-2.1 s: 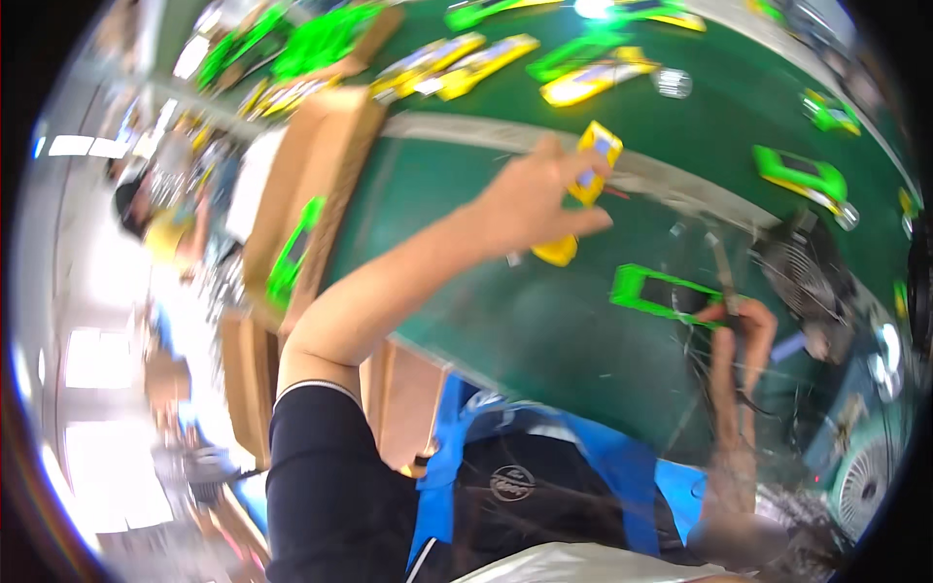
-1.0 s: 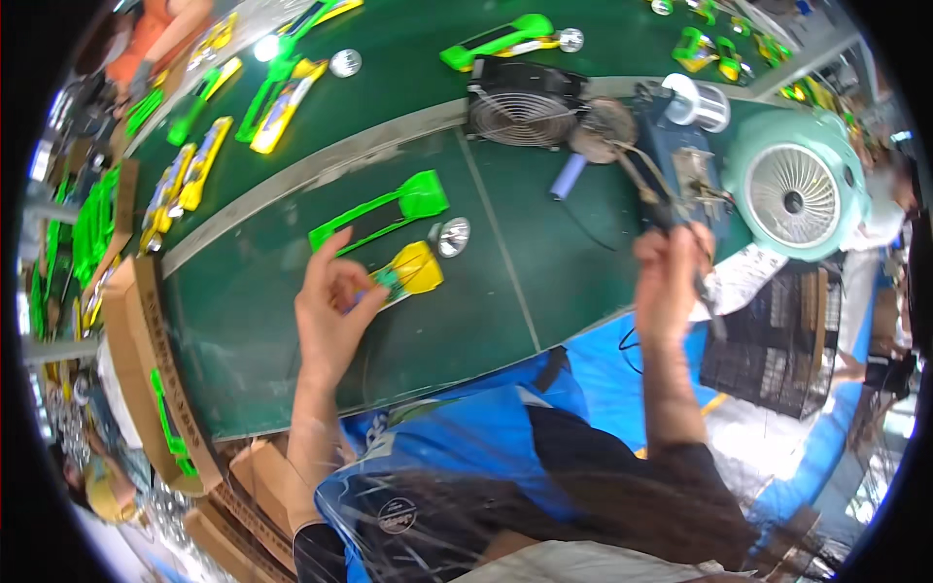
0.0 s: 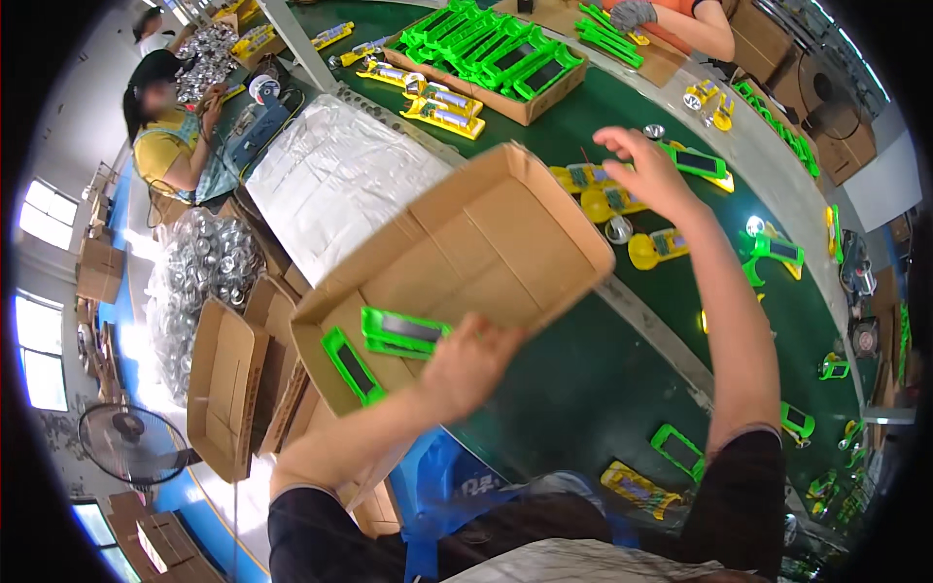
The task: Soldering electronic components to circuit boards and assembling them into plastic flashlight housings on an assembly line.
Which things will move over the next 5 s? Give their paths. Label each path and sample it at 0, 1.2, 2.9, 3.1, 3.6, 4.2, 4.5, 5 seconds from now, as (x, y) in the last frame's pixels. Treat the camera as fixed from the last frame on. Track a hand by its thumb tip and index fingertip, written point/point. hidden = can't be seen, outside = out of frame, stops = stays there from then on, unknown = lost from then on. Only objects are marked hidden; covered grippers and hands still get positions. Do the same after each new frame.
shallow cardboard tray: (455, 277) (476, 314) stops
cardboard tray full of green housings: (488, 58) (497, 60) (379, 249) (380, 261) (347, 224) stops
green housing with solar panel: (408, 326) (408, 326) (408, 326) (442, 344) (624, 350) (694, 451) (693, 455) (692, 463)
green housing with solar panel: (402, 344) (402, 344) (402, 344) (437, 370) (611, 362) (703, 443) (702, 445) (700, 451)
green housing with solar panel: (353, 366) (353, 366) (353, 366) (353, 366) (380, 417) (701, 421) (703, 418) (706, 413)
left hand: (504, 358)/(521, 332) (549, 91)/(542, 105) (275, 231)/(295, 215) (267, 239)/(288, 219) (358, 399)/(381, 393) (671, 456)/(686, 445) (645, 452)/(674, 431) (373, 442)/(363, 403)
right hand: (606, 163)/(604, 140) (595, 82)/(592, 97) (292, 352)/(292, 344) (445, 397)/(450, 319) (618, 399)/(633, 325) (708, 420)/(701, 408) (693, 430)/(704, 401) (692, 434)/(700, 403)

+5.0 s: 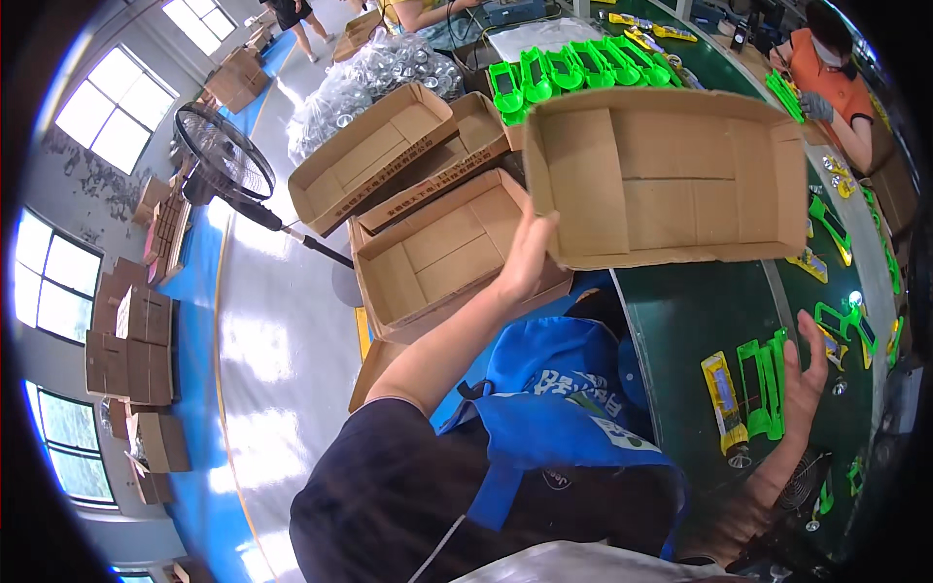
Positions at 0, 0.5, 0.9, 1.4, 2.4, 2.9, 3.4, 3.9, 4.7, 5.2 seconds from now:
yellow flashlight housing with circuit board: (725, 404) (725, 404) (725, 404) (725, 404) (725, 404) (725, 404) (725, 404) (725, 404) (725, 404) (733, 434)
soldering iron: (748, 553) (748, 553) (748, 553) (748, 553) (723, 512) (715, 508) (710, 505) (712, 508) (719, 508) (758, 488)
shallow cardboard tray: (663, 178) (365, 115) (375, 132) (450, 143) stops
left hand: (548, 213)/(547, 190) (288, 178)/(298, 178) (329, 173)/(330, 175) (642, 337)/(662, 344) (733, 427)/(740, 425) stops
right hand: (794, 343)/(804, 315) (773, 432)/(789, 418) (765, 412)/(789, 389) (765, 521)/(774, 506) (722, 527)/(721, 518) (716, 506)/(714, 509) (710, 500)/(712, 503) (713, 508)/(714, 508) (717, 512)/(718, 511) (746, 496)/(755, 500)

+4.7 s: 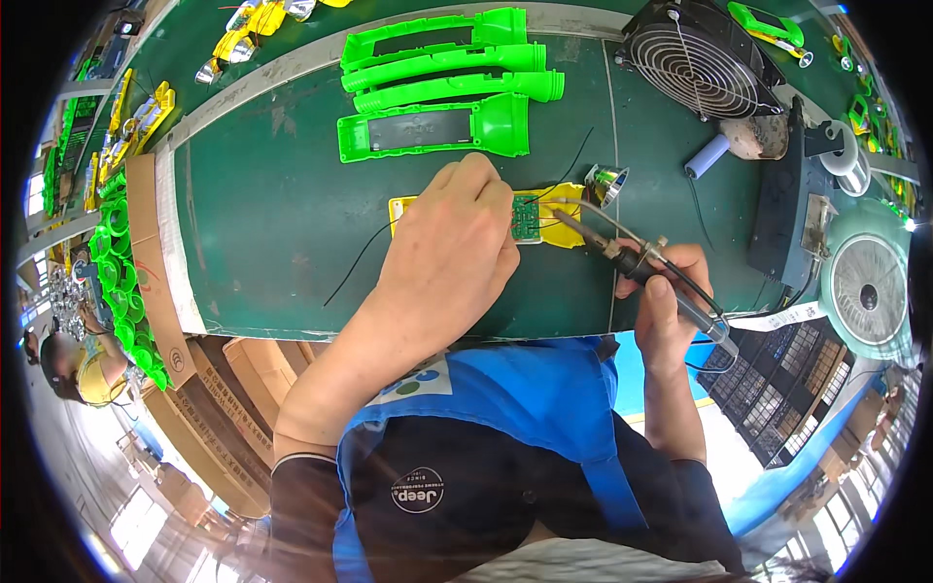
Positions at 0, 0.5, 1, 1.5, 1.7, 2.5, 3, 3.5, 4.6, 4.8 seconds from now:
yellow flashlight housing with circuit board: (509, 219) (511, 218) (399, 260) (399, 260) (399, 260) (399, 260) (399, 260) (399, 260) (425, 256) (425, 255)
soldering iron: (644, 273) (648, 219) (583, 159) (553, 218) (627, 202) (582, 200) (594, 200) (625, 197) (658, 190) (649, 206)
green housing with solar panel: (433, 130) (433, 130) (433, 130) (495, 188) (498, 199) (498, 199) (498, 199) (498, 199) (479, 212) (478, 212)
left hand: (492, 223)/(491, 219) (492, 220)/(494, 217) (514, 209)/(508, 183) (402, 217)/(406, 215) (416, 191)/(414, 186) (416, 198)/(420, 191) (417, 199)/(421, 194) (418, 195)/(417, 192) (481, 233)/(490, 226) (481, 231)/(491, 221)
right hand: (650, 278)/(656, 258) (643, 261)/(675, 214) (557, 190)/(581, 143) (539, 247)/(550, 203) (617, 199)/(625, 181) (563, 189)/(569, 184) (600, 182)/(601, 178) (647, 198)/(641, 180) (678, 186)/(657, 173) (642, 193)/(637, 191)

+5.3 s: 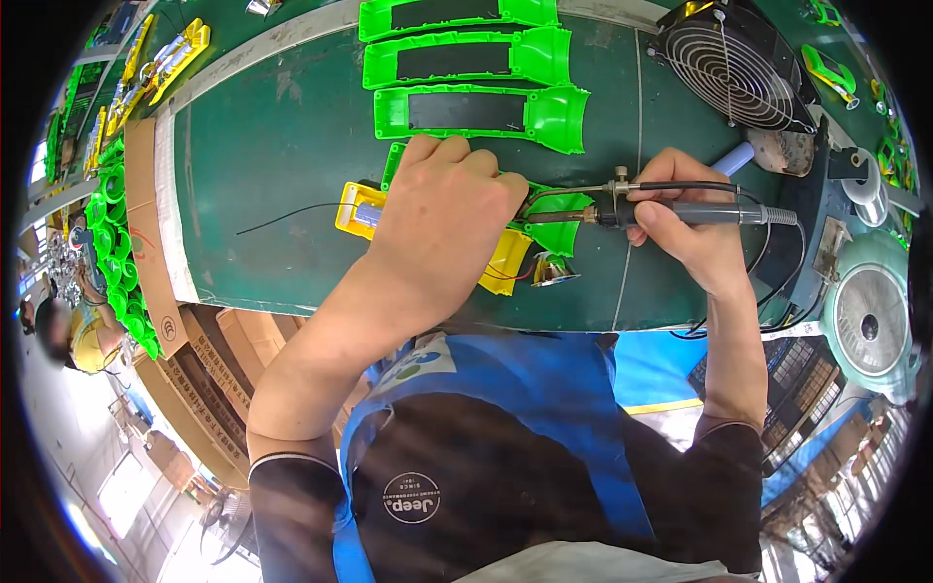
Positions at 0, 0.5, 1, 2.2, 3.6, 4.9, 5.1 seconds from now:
yellow flashlight housing with circuit board: (430, 236) (430, 236) (424, 235) (443, 253) (458, 249) outside outside
soldering iron: (656, 213) (672, 230) (600, 248) (624, 245) (660, 243) (651, 207) (649, 209)
green housing with solar panel: (488, 194) (488, 194) (483, 193) (477, 192) (477, 192) outside outside
green housing with solar panel: (480, 114) (480, 114) (480, 114) (480, 114) (480, 114) (541, 179) (539, 176)
pair of yellow flashlight housings: (243, 2) (243, 2) (243, 2) (243, 2) (243, 2) (243, 2) outside
left hand: (494, 206)/(498, 205) (499, 207)/(494, 211) (502, 206)/(499, 207) (428, 258)/(432, 258) (434, 255)/(436, 254) outside outside
right hand: (633, 208)/(640, 196) (676, 221)/(670, 208) (581, 271)/(603, 237) (631, 234)/(621, 222) (673, 259)/(665, 212) (621, 216)/(647, 190) (621, 215)/(653, 192)

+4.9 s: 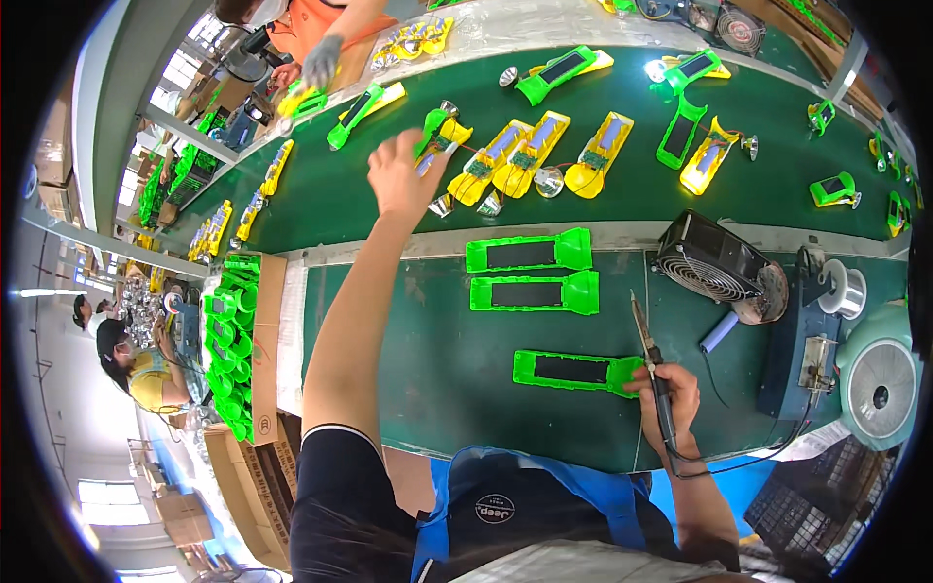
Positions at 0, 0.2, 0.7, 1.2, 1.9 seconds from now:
soldering iron: (659, 379) (658, 381) (664, 366) (628, 381) (621, 379)
pair of yellow flashlight housings: (510, 157) (519, 156) (468, 194) (316, 323) (311, 319)
left hand: (448, 159)/(420, 130) (540, 167)/(525, 129) (500, 212)/(491, 165) (311, 294)/(296, 303) (635, 155)/(618, 111)
right hand: (638, 389)/(656, 368) (639, 388)/(659, 369) (651, 378)/(666, 354) (612, 382)/(621, 366) (600, 403)/(617, 386)

